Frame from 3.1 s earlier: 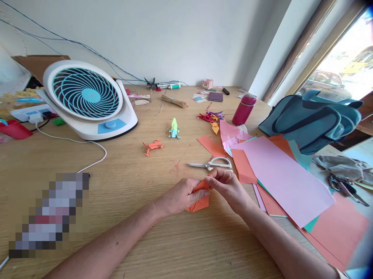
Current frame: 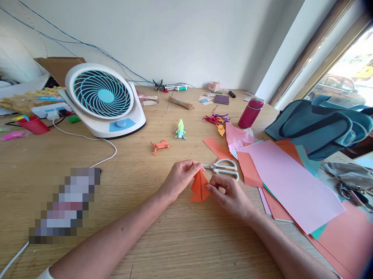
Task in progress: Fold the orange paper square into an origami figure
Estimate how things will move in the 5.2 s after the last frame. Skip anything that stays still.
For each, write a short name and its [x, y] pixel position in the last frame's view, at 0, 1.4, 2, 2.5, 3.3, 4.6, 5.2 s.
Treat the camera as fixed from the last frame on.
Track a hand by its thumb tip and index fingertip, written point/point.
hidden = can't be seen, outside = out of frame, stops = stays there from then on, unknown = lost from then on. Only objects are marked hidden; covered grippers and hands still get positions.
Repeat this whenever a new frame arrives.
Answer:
partly folded orange origami paper: [200, 186] [218, 166] [218, 167] [215, 168] [218, 173] [210, 170] [209, 171]
left hand: [204, 165]/[203, 174] [213, 183]/[205, 187] [215, 187]/[206, 191] [215, 186]/[208, 193] [217, 194]/[216, 198] [216, 184]/[209, 193] [216, 184]/[210, 191]
right hand: [207, 186]/[216, 195] [219, 170]/[224, 178] [209, 177]/[210, 183] [210, 178]/[211, 181] [217, 173]/[220, 185] [213, 175]/[219, 183] [214, 173]/[219, 184]

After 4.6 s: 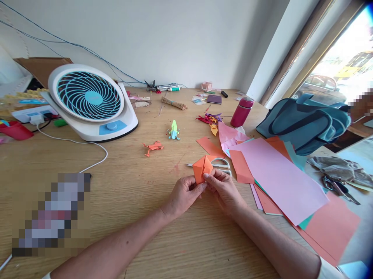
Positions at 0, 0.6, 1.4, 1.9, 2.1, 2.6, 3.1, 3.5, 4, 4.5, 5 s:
partly folded orange origami paper: [202, 170] [201, 170] [201, 171] [201, 174] [201, 174] [200, 176] [199, 180] [193, 173] [193, 172] [194, 176] [199, 190]
left hand: [209, 183]/[203, 193] [208, 184]/[204, 191] [209, 183]/[201, 186] [201, 174]/[197, 180] [202, 175]/[198, 179] [204, 176]/[199, 178] [203, 176]/[195, 182] [196, 168]/[192, 174] [195, 167]/[192, 173] [199, 170]/[197, 175] [208, 183]/[201, 182]
right hand: [206, 174]/[211, 182] [206, 172]/[212, 183] [207, 171]/[214, 184] [205, 173]/[214, 182] [202, 176]/[209, 182] [196, 184]/[199, 193] [199, 182]/[201, 196] [195, 187]/[195, 200] [195, 187]/[200, 200] [205, 173]/[207, 187] [204, 175]/[201, 180]

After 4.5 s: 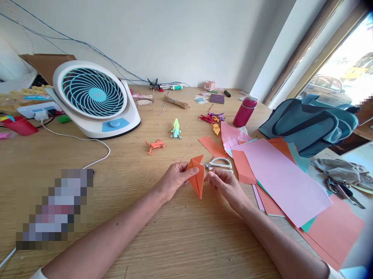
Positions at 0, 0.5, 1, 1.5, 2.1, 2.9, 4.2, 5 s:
partly folded orange origami paper: [196, 175] [201, 188] [210, 181] [202, 170] [199, 179] [204, 219] [206, 220] [206, 222]
left hand: [202, 169]/[199, 174] [210, 182]/[203, 182] [209, 190]/[211, 170] [202, 173]/[211, 168] [201, 180]/[206, 175] [194, 220]/[212, 207] [201, 231]/[212, 224] [202, 227]/[210, 227]
right hand: [208, 172]/[209, 186] [206, 174]/[203, 179] [211, 167]/[208, 170] [212, 167]/[208, 169] [210, 176]/[210, 178] [218, 216]/[211, 218] [224, 248]/[210, 234] [220, 237]/[210, 233]

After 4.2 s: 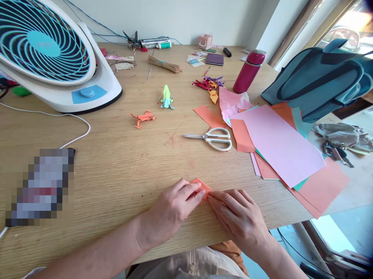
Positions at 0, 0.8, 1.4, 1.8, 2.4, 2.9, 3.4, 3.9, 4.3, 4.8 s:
left hand: [197, 199]/[208, 192] [198, 195]/[206, 195] [197, 189]/[198, 195] [196, 188]/[198, 195] [198, 187]/[199, 193] [199, 187]/[199, 190] [200, 186]/[199, 190] [199, 187]/[202, 189] [201, 187]/[202, 188] [197, 188]/[203, 189]
right hand: [219, 211]/[206, 200] [216, 202]/[206, 200] [216, 195]/[212, 200] [216, 192]/[217, 199] [217, 191]/[218, 199] [217, 190]/[218, 198] [216, 189]/[218, 197] [221, 193]/[216, 191] [216, 207]/[205, 193] [216, 207]/[206, 192]

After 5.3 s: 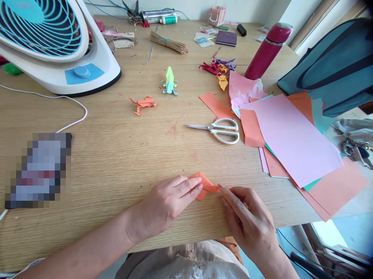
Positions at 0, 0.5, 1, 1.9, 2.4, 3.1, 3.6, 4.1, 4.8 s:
partly folded orange origami paper: [203, 185] [200, 182] [199, 182] [199, 182] [199, 182] [207, 187] [203, 151] [192, 140] [194, 145]
left hand: [189, 195]/[204, 188] [188, 199]/[204, 190] [188, 201]/[206, 190] [186, 202]/[206, 187] [186, 202]/[203, 186] [201, 191]/[202, 187] [219, 155]/[205, 148] [195, 131]/[190, 131] [192, 136]/[194, 125]
right hand: [229, 204]/[218, 186] [218, 208]/[206, 189] [220, 209]/[210, 193] [218, 207]/[215, 186] [217, 212]/[209, 192] [232, 198]/[224, 180] [232, 173]/[223, 160] [192, 136]/[190, 137] [195, 140]/[192, 145]

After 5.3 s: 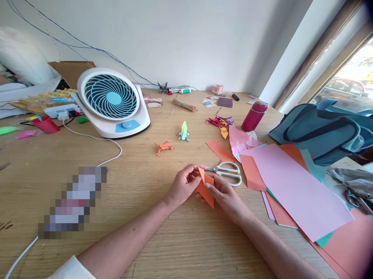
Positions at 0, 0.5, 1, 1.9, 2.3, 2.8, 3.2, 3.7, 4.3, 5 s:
partly folded orange origami paper: [206, 188] [206, 187] [208, 181] [210, 182] [210, 188] [208, 190] [208, 190] [209, 189] [209, 188] [211, 186]
left hand: [202, 177]/[207, 169] [205, 177]/[208, 173] [207, 179]/[207, 169] [204, 178]/[204, 178] [204, 174]/[207, 171] [209, 178]/[207, 179] stops
right hand: [205, 183]/[198, 175] [203, 184]/[197, 177] [205, 182]/[202, 182] [206, 185]/[201, 173] [210, 184]/[203, 187] [211, 184]/[200, 188] [211, 183]/[202, 188] [211, 184]/[202, 188] [210, 183]/[201, 187] [211, 182]/[205, 189]

